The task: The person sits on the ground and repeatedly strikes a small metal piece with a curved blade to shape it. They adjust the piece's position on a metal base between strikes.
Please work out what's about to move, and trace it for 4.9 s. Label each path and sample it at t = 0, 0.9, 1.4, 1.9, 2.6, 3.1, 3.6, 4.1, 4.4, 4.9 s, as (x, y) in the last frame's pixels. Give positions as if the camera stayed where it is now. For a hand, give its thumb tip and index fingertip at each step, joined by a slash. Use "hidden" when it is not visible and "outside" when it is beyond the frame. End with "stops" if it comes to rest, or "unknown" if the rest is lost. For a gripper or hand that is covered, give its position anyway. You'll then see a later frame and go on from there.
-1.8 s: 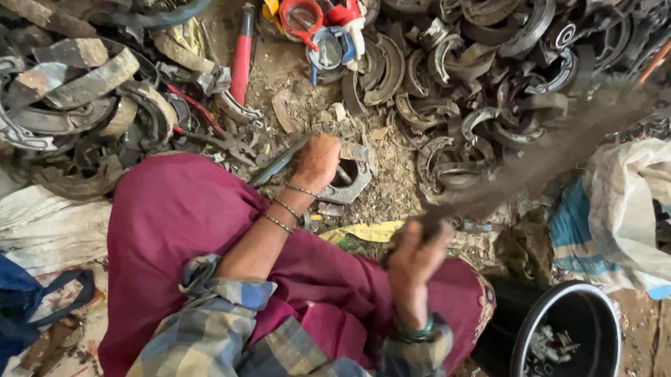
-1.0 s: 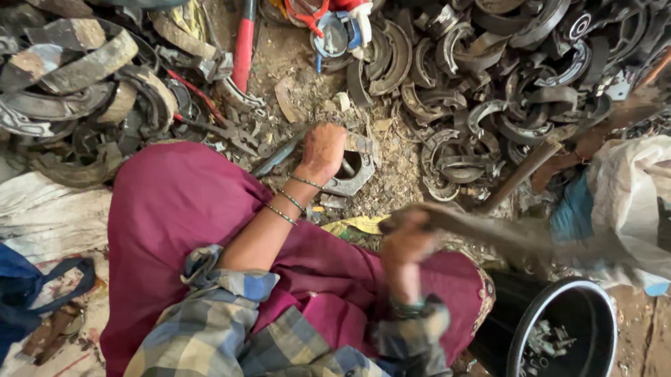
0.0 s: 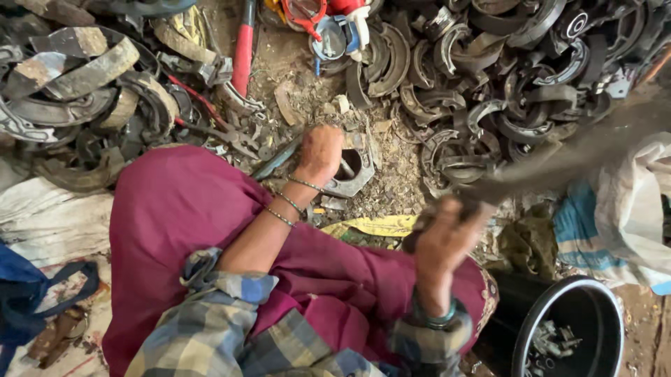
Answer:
curved machete blade: (545, 170) (367, 138) (502, 216) (560, 171) (389, 167) (445, 166) (375, 170) (389, 168) (409, 164) (431, 159)
small curved brake shoe: (350, 139) (351, 137) (352, 138) (352, 141) (357, 173) (359, 170) (355, 169) (366, 162) (370, 168) (375, 171)
left hand: (333, 135)/(331, 140) (337, 136)/(335, 140) (337, 137)/(334, 142) (333, 138)/(332, 140) (345, 170)/(341, 172) (340, 173)/(341, 176) (351, 185)/(345, 162) (367, 157)/(363, 153) (373, 152)/(352, 170) (377, 152)/(353, 169)
right hand: (444, 204)/(456, 193) (382, 202)/(393, 189) (415, 198)/(429, 189) (448, 201)/(466, 193) (383, 220)/(393, 216) (395, 215)/(407, 208) (368, 220)/(381, 213) (373, 220)/(383, 216) (382, 220)/(394, 214) (387, 214)/(398, 214)

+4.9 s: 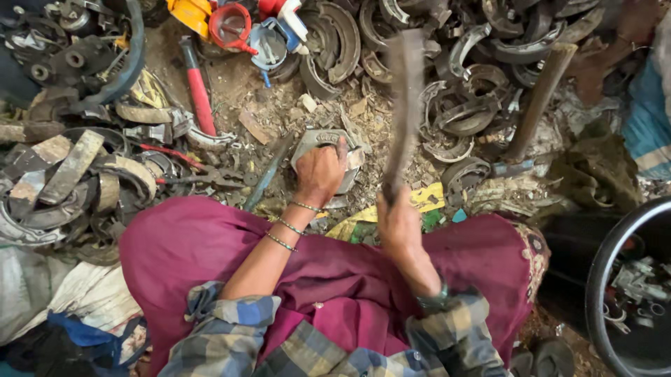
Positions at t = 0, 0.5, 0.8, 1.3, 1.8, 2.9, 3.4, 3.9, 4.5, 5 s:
curved machete blade: (405, 126) (389, 126) (467, 119) (523, 147) (480, 157) (384, 131) (385, 137) (361, 143) (372, 138) (373, 146)
small curved brake shoe: (351, 158) (351, 159) (352, 160) (354, 163) (351, 162) (342, 143) (339, 171) (345, 175) (330, 153) (318, 132)
left hand: (343, 140)/(332, 163) (344, 142)/(332, 166) (345, 142)/(334, 167) (345, 142)/(335, 166) (344, 142)/(334, 168) (330, 127)/(326, 162) (352, 184)/(337, 174) (340, 174)/(338, 179) (338, 177)/(335, 176) (327, 146)/(308, 125)
right hand: (378, 197)/(390, 193) (374, 190)/(389, 189) (396, 195)/(410, 191) (394, 196)/(408, 191) (382, 197)/(392, 192) (369, 194)/(379, 195) (369, 193)/(379, 195) (369, 198)/(379, 193) (371, 198)/(381, 191) (370, 204)/(378, 195)

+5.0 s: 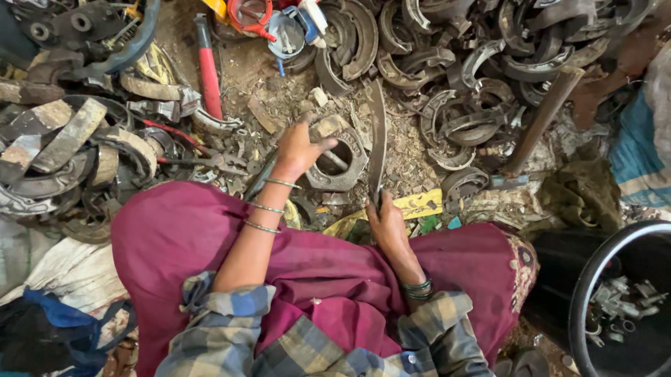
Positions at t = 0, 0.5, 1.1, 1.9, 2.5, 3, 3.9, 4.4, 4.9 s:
curved machete blade: (379, 147) (384, 146) (351, 140) (481, 133) (529, 193) (537, 171) (378, 146) (370, 144) (350, 136)
left hand: (334, 142)/(316, 118) (329, 145)/(329, 118) (326, 149)/(319, 129) (325, 130)/(320, 145) (317, 137)/(318, 140) (319, 134)/(319, 139) (315, 130)/(317, 134) (320, 131)/(319, 136) (320, 132)/(320, 136)
right hand: (369, 204)/(378, 196) (368, 200)/(380, 184) (363, 200)/(371, 191) (387, 201)/(398, 190) (394, 197)/(404, 187) (398, 192)/(404, 185) (357, 194)/(369, 187) (357, 192)/(369, 185) (346, 188)/(359, 184)

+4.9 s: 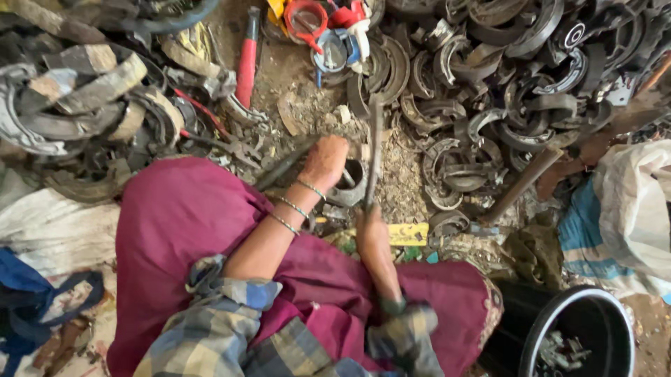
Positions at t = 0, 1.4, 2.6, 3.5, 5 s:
curved machete blade: (373, 162) (541, 256) (368, 154) (419, 178) (392, 203)
small curved brake shoe: (354, 150) (356, 156) (354, 152) (356, 148) (386, 214)
left hand: (339, 151)/(337, 155) (341, 156)/(338, 160) (344, 155)/(341, 159) (344, 152)/(337, 156) (388, 217)/(381, 202)
right hand: (359, 208)/(370, 207) (412, 218)/(418, 213) (370, 204)/(377, 206) (396, 221)/(404, 222) (407, 213)/(398, 213)

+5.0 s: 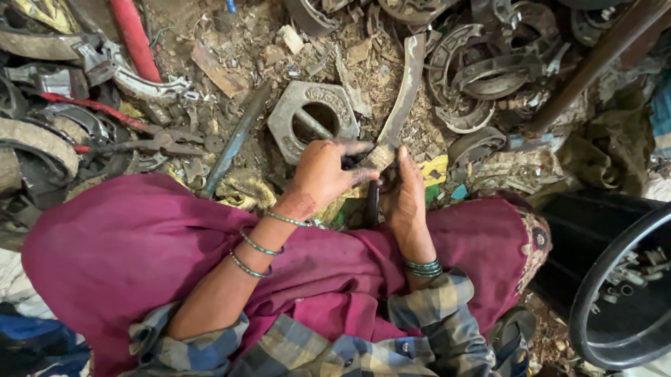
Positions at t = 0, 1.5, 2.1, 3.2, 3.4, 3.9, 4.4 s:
curved machete blade: (393, 126) (393, 126) (393, 126) (409, 130) (410, 106) (379, 98) (360, 92)
small curved brake shoe: (375, 160) (386, 159) (319, 96) (327, 77) (325, 76) (326, 75) (326, 70)
left hand: (375, 171)/(365, 147) (378, 167)/(372, 142) (310, 118)/(302, 93) (309, 92)/(302, 91) (309, 90)/(304, 89) (308, 76)/(309, 80) (311, 76)/(311, 82)
right hand: (406, 151)/(395, 151) (423, 150)/(407, 148) (384, 167)/(406, 154) (369, 181)/(374, 175) (360, 198)/(368, 188) (358, 175)/(377, 155) (353, 168)/(369, 150)

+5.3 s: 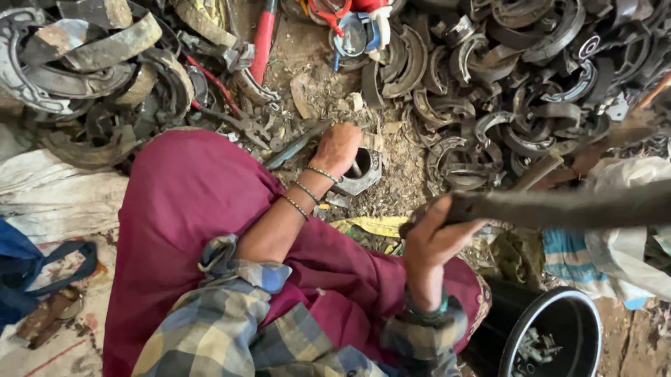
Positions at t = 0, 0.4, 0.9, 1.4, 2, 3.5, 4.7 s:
curved machete blade: (545, 207) (503, 140) (441, 137) (417, 153) (400, 181) (479, 158) (380, 136)
small curved brake shoe: (367, 139) (366, 135) (367, 126) (363, 143) (363, 138) (373, 159) (369, 151)
left hand: (354, 137)/(351, 142) (356, 135)/(352, 141) (354, 136)/(351, 141) (351, 136)/(347, 139) (370, 142)/(354, 135) (377, 138)/(356, 160) (370, 133)/(352, 154)
right hand: (432, 200)/(448, 196) (432, 200)/(447, 194) (403, 203)/(413, 199) (385, 193)/(397, 188) (378, 218)/(380, 216) (400, 209)/(415, 204) (375, 194)/(389, 186)

